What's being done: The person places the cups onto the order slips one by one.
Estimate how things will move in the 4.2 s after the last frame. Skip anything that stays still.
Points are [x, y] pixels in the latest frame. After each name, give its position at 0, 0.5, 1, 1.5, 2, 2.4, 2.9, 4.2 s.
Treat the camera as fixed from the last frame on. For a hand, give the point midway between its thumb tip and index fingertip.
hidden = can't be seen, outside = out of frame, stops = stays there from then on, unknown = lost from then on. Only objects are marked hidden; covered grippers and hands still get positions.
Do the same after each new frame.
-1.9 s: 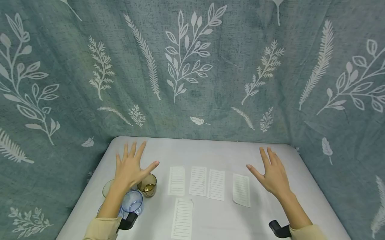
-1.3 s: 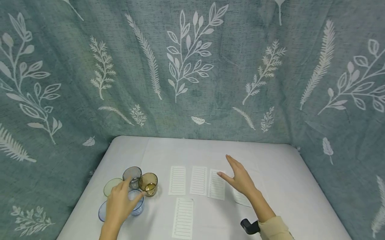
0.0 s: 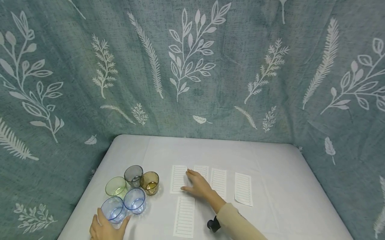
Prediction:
blue glass cup: [114, 210] [113, 211] [112, 211] [112, 210] [108, 203] [112, 191] [129, 177] [167, 166]
left hand: [123, 206] [119, 212] [120, 210] [119, 209] [116, 201] [119, 188] [136, 176] [172, 165]

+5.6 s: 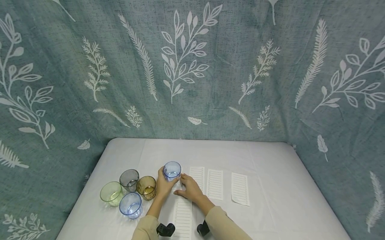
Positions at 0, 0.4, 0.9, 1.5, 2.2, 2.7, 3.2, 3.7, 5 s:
left hand: [177, 170] [178, 170] [178, 169] [178, 169] [178, 170] [177, 170] [170, 166] [149, 181] [143, 188]
right hand: [182, 182] [181, 181] [182, 182] [182, 182] [182, 181] [186, 179] [202, 179] [201, 187] [201, 184]

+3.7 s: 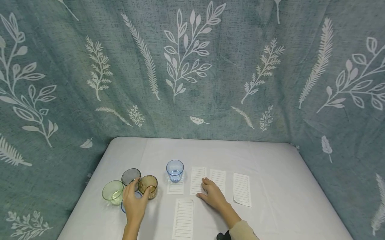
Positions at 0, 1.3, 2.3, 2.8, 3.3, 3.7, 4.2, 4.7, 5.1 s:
blue glass cup: [126, 205] [126, 205] [132, 206] [133, 203] [130, 190] [143, 179] [159, 168] [180, 163] [189, 163]
left hand: [151, 181] [145, 188] [138, 201] [141, 199] [138, 187] [149, 177] [163, 167] [184, 161] [194, 160]

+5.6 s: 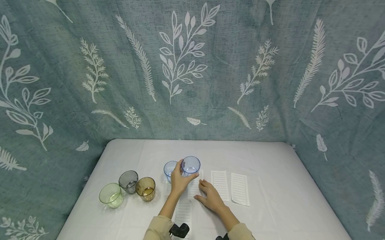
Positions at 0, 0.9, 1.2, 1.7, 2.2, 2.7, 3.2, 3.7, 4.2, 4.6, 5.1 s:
left hand: [195, 164] [198, 167] [198, 169] [199, 169] [199, 168] [199, 169] [198, 170] [197, 171] [194, 173] [170, 178] [133, 194]

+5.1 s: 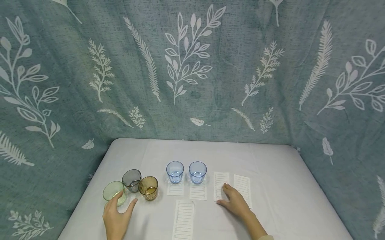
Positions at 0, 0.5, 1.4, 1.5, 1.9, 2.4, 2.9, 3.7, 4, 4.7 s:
amber glass cup: [149, 188] [149, 188] [149, 188] [149, 188] [149, 188] [149, 188] [148, 188] [150, 188] [151, 187] [172, 174]
left hand: [136, 193] [138, 201] [143, 199] [143, 198] [145, 195] [149, 192] [153, 190] [155, 187] [157, 186] [175, 174]

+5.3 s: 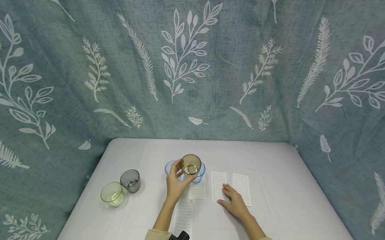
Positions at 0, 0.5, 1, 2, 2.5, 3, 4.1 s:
amber glass cup: [190, 165] [206, 164] [215, 169] [218, 175] [220, 173] stops
left hand: [193, 165] [208, 164] [217, 166] [219, 173] [221, 173] stops

